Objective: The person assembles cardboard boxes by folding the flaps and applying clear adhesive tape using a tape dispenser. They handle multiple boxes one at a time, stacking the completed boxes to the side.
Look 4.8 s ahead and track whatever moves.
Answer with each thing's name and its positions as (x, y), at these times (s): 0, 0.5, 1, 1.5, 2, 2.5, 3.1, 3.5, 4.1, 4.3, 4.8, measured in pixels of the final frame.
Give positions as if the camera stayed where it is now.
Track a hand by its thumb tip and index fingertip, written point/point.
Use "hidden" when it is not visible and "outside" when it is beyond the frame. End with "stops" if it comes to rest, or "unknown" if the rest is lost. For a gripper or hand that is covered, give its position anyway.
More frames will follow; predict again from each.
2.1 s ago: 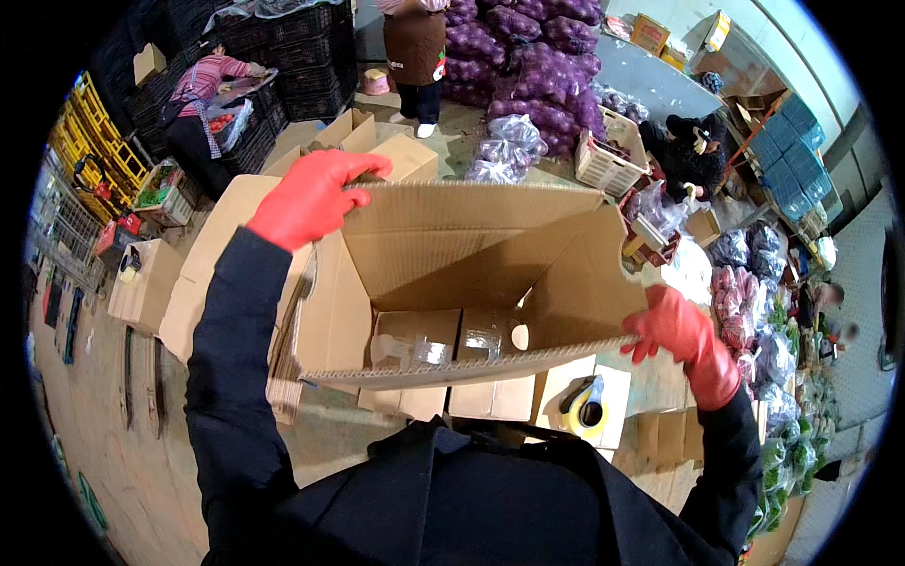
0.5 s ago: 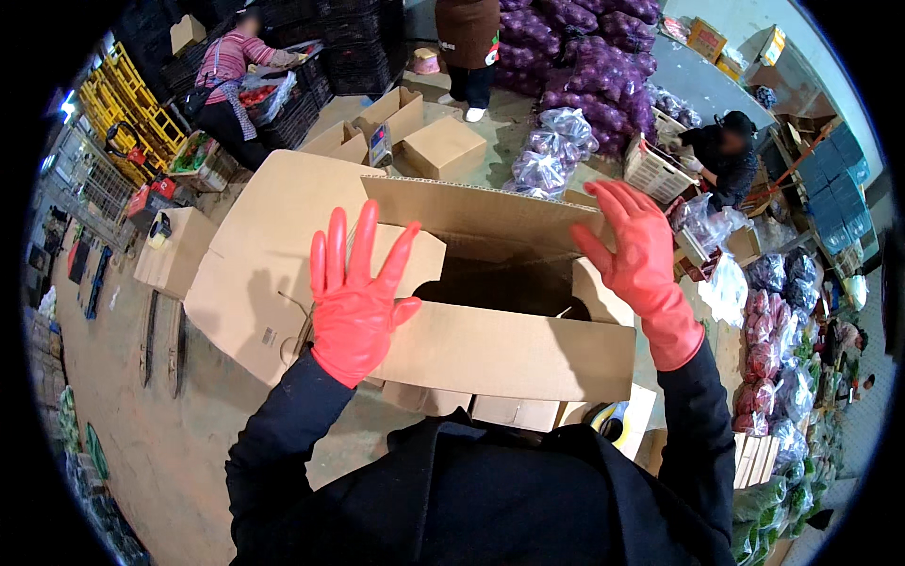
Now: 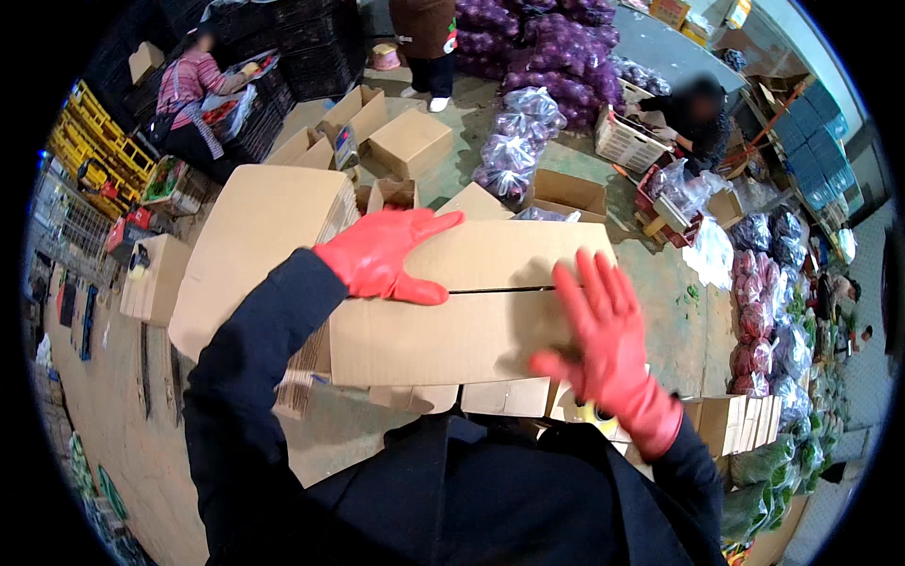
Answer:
brown cardboard box: (474, 297) (522, 296) (492, 298) (513, 296) (482, 330) (464, 318) (464, 318) (464, 318) (464, 318) (470, 325) (528, 324)
black tape dispenser with yellowish tape roll: (597, 415) (596, 403) (595, 398) (647, 382) (616, 278) (613, 288) (614, 311) (620, 325) (614, 329) (548, 292) (575, 316)
left hand: (438, 297)/(458, 211) (460, 327)/(457, 236) (399, 335)/(422, 242) (459, 332)/(456, 238) (492, 327)/(488, 253) (486, 149)/(511, 210) (513, 167)/(504, 197) (510, 230)/(495, 251) (477, 226)/(494, 246) (436, 252)/(463, 238) (460, 380)/(481, 293)
right hand: (537, 358)/(566, 271) (569, 351)/(565, 304) (575, 391)/(585, 409) (664, 378)/(652, 374) (686, 267)/(624, 265) (674, 279)/(625, 269) (663, 294)/(615, 301) (668, 284)/(619, 304) (653, 288)/(608, 294) (600, 263)/(559, 284) (578, 234)/(529, 260)

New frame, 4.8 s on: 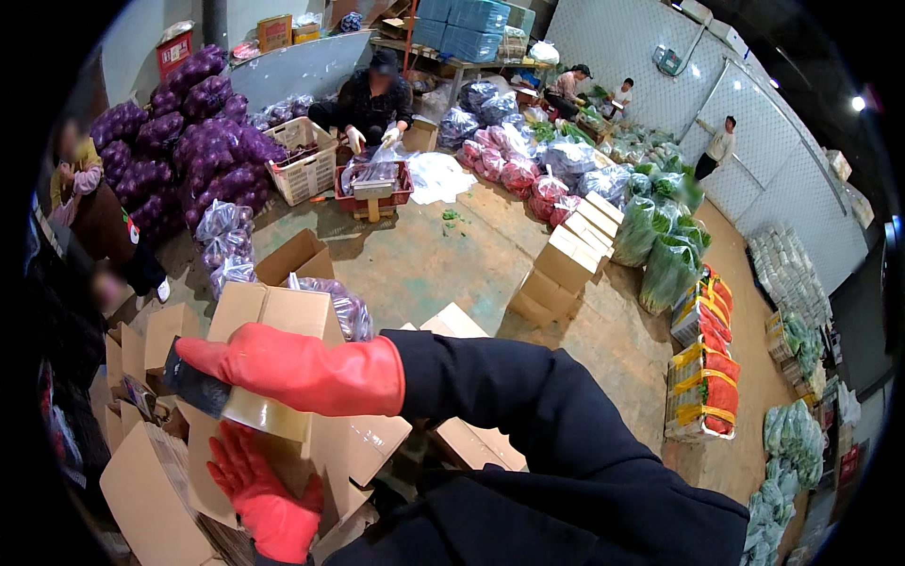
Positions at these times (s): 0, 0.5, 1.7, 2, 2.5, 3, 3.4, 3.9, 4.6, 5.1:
brown cardboard box: (269, 410) (244, 412) (284, 379) (270, 387) (251, 396) (245, 419) (261, 408) stops
black tape dispenser with yellowish tape roll: (233, 393) (425, 400) (479, 403) (474, 401) (464, 398) (476, 369) (462, 357) (462, 347) (340, 287) (341, 286)
left hand: (310, 479)/(239, 420) (314, 464)/(232, 422) (325, 450)/(269, 397) (297, 444)/(259, 407) (303, 442)/(249, 417) (252, 488)/(212, 459) (247, 449)/(270, 434) (234, 409)/(310, 419) (130, 461)/(144, 461) (170, 470)/(190, 487)
right hand: (188, 349)/(208, 383) (418, 400)/(422, 422) (430, 381)/(418, 394) (422, 375)/(418, 386) (458, 379)/(456, 388) (503, 349)/(487, 361) (527, 313)/(458, 340) (483, 337)/(444, 343) (294, 277)/(313, 276) (271, 261)/(292, 267)

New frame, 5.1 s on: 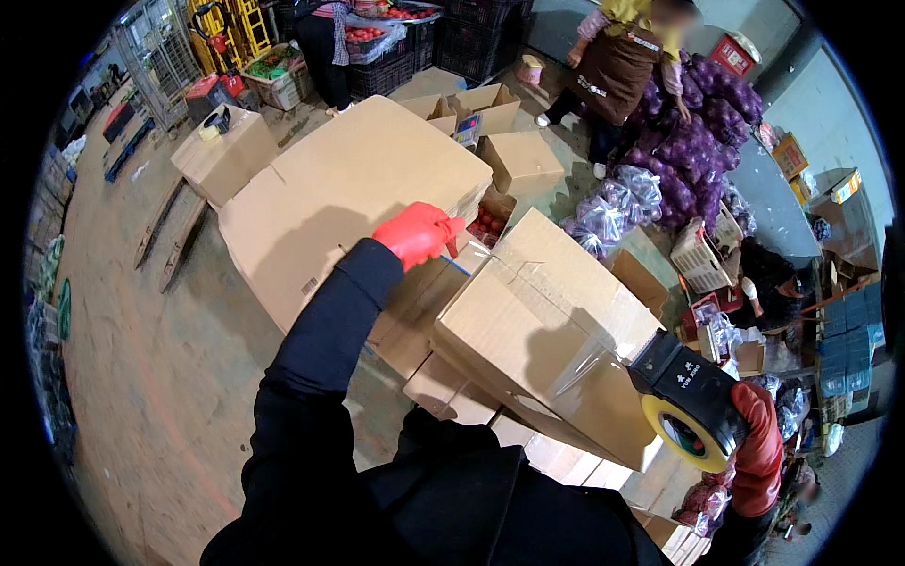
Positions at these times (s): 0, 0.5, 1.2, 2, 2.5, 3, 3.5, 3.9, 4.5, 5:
brown cardboard box: (554, 333) (561, 334) (567, 340) (533, 319) (509, 336) (522, 336) (514, 360) (612, 192) (547, 194) (547, 194)
brown cardboard box: (346, 205) (346, 205) (346, 205) (346, 205) (346, 205) (346, 205) (346, 205) (346, 205) (354, 224) (360, 218)
black tape dispenser with yellowish tape roll: (686, 400) (687, 397) (694, 416) (646, 423) (589, 465) (593, 471) stops
left hand: (465, 226)/(450, 252) (484, 269)/(456, 295) (540, 358)/(574, 279) (495, 322)/(544, 257) (495, 289)/(531, 256) (601, 441)/(637, 401) (417, 262)/(423, 258) (466, 136)/(477, 124) (268, 300)/(262, 302) (328, 327)/(312, 313)
right hand: (746, 388)/(728, 389) (747, 384)/(727, 387) (746, 411)/(731, 409) (649, 421)/(653, 402) (572, 456)/(575, 468) (661, 440)/(690, 397) (587, 431)/(584, 420) (617, 260)/(611, 243) (502, 334)/(494, 338) (413, 285)/(423, 288)

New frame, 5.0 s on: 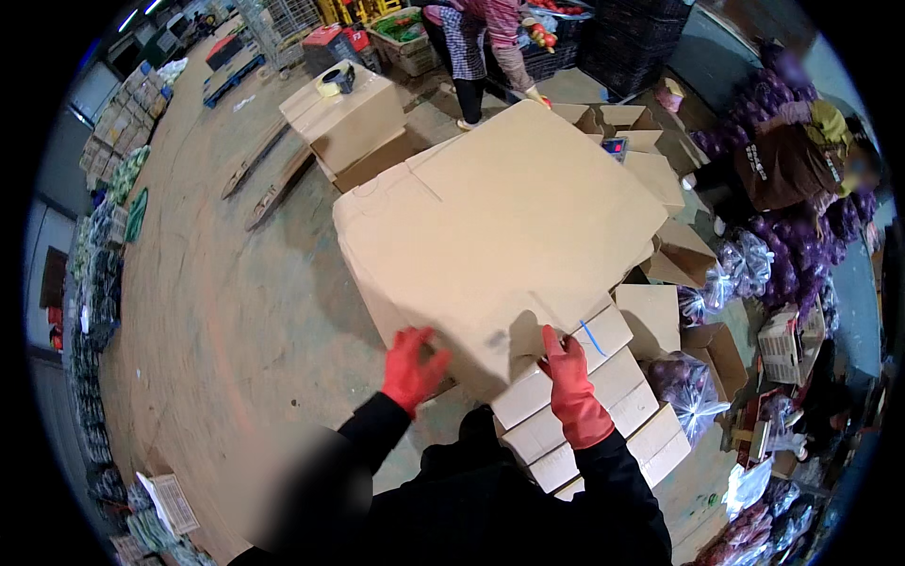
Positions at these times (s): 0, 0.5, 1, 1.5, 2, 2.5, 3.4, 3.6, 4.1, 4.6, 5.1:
brown cardboard box: (502, 241) (601, 297) (710, 429) (676, 493) (702, 483) (705, 467) (684, 449) (689, 455) (691, 454) (681, 467) (672, 464)
left hand: (444, 357)/(429, 335) (523, 367)/(515, 317) (790, 437)/(787, 350) (759, 465)/(754, 384) (710, 510)/(769, 465) (688, 365)/(736, 361) (638, 476)/(648, 461) (647, 478)/(665, 463) (632, 417)/(652, 368) (623, 402)/(659, 341) (687, 446)/(734, 387)
right hand: (542, 333)/(549, 335) (717, 378)/(715, 378) (720, 513)/(725, 521) (728, 504)/(743, 462) (776, 473)/(824, 447) (753, 536)/(760, 521) (678, 539)/(684, 547) (689, 520)/(685, 532) (737, 490)/(717, 497) (736, 476)/(775, 448) (665, 522)/(730, 477)

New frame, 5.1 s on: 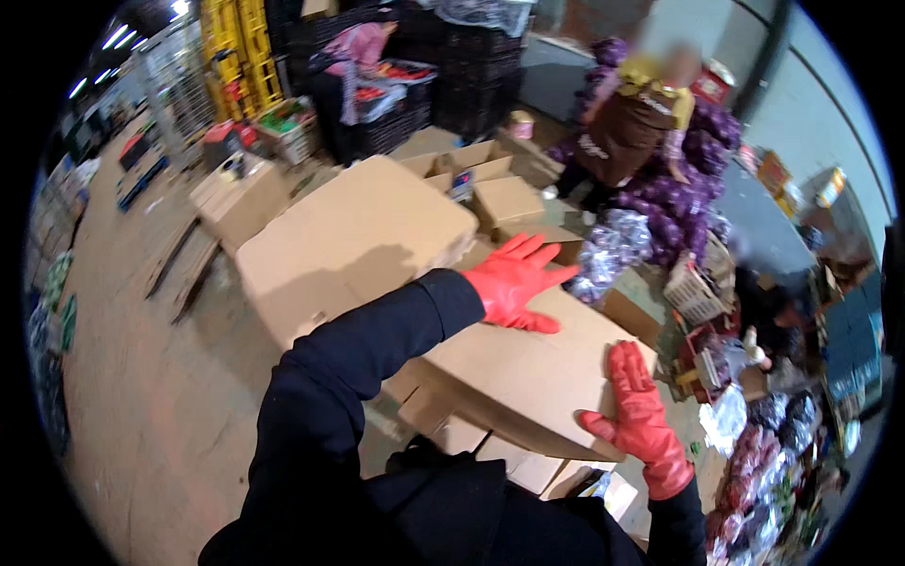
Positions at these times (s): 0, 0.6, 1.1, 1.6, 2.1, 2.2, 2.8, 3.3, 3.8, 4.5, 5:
brown cardboard box: (537, 354) (540, 357) (561, 361) (559, 356) (552, 347) (543, 358) (530, 357) (560, 363) (548, 387) (544, 361) (544, 361)
black tape dispenser with yellowish tape roll: (591, 485) (591, 485) (591, 485) (591, 485) (594, 498) (587, 496) (578, 502) (662, 459) (643, 337) (631, 344) (639, 359)
left hand: (543, 333)/(561, 270) (549, 336)/(543, 282) (551, 363)/(532, 291) (524, 385)/(531, 296) (506, 383)/(519, 297) (487, 375)/(510, 290) (472, 365)/(509, 281) (519, 382)/(540, 295) (554, 402)/(564, 319) (612, 266)/(601, 309) (549, 275)/(540, 289)
right hand: (581, 422)/(616, 348) (554, 430)/(582, 353) (603, 415)/(611, 353) (596, 414)/(612, 351) (578, 481)/(597, 488) (565, 490)/(582, 499) (546, 497)/(567, 506) (670, 478)/(660, 470) (706, 366)/(682, 356) (703, 372)/(669, 363) (704, 375)/(667, 383)

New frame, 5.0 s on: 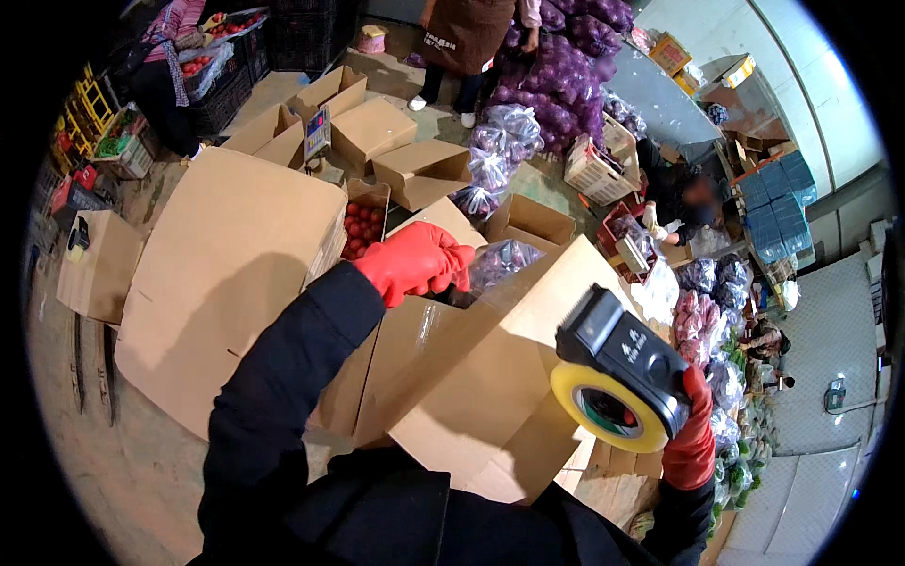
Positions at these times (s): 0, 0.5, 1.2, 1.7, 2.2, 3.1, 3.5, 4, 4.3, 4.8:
brown cardboard box: (509, 375) (506, 383) (506, 419) (478, 392) (523, 341) (508, 368) (504, 374) (482, 375) (496, 371) (502, 429)
black tape dispenser with yellowish tape roll: (619, 371) (626, 368) (613, 353) (628, 413) (635, 440) (552, 438) (565, 443) (623, 409) (683, 398) (645, 399)
left hand: (469, 258)/(463, 280) (497, 316)/(486, 315) (529, 415)/(498, 349) (531, 424)/(495, 360) (521, 395)/(506, 339) (520, 420)/(489, 354) (444, 426)/(472, 361) (474, 419)/(470, 392) (471, 440)/(486, 399) (617, 355)/(600, 413)
right hand: (689, 368)/(643, 366) (700, 355)/(654, 350) (684, 318)/(629, 332) (668, 313)/(610, 311) (689, 417)/(660, 405) (583, 424)/(565, 426) (587, 435)/(578, 416) (660, 398)/(640, 387) (736, 403)/(694, 390) (725, 422)/(679, 401)

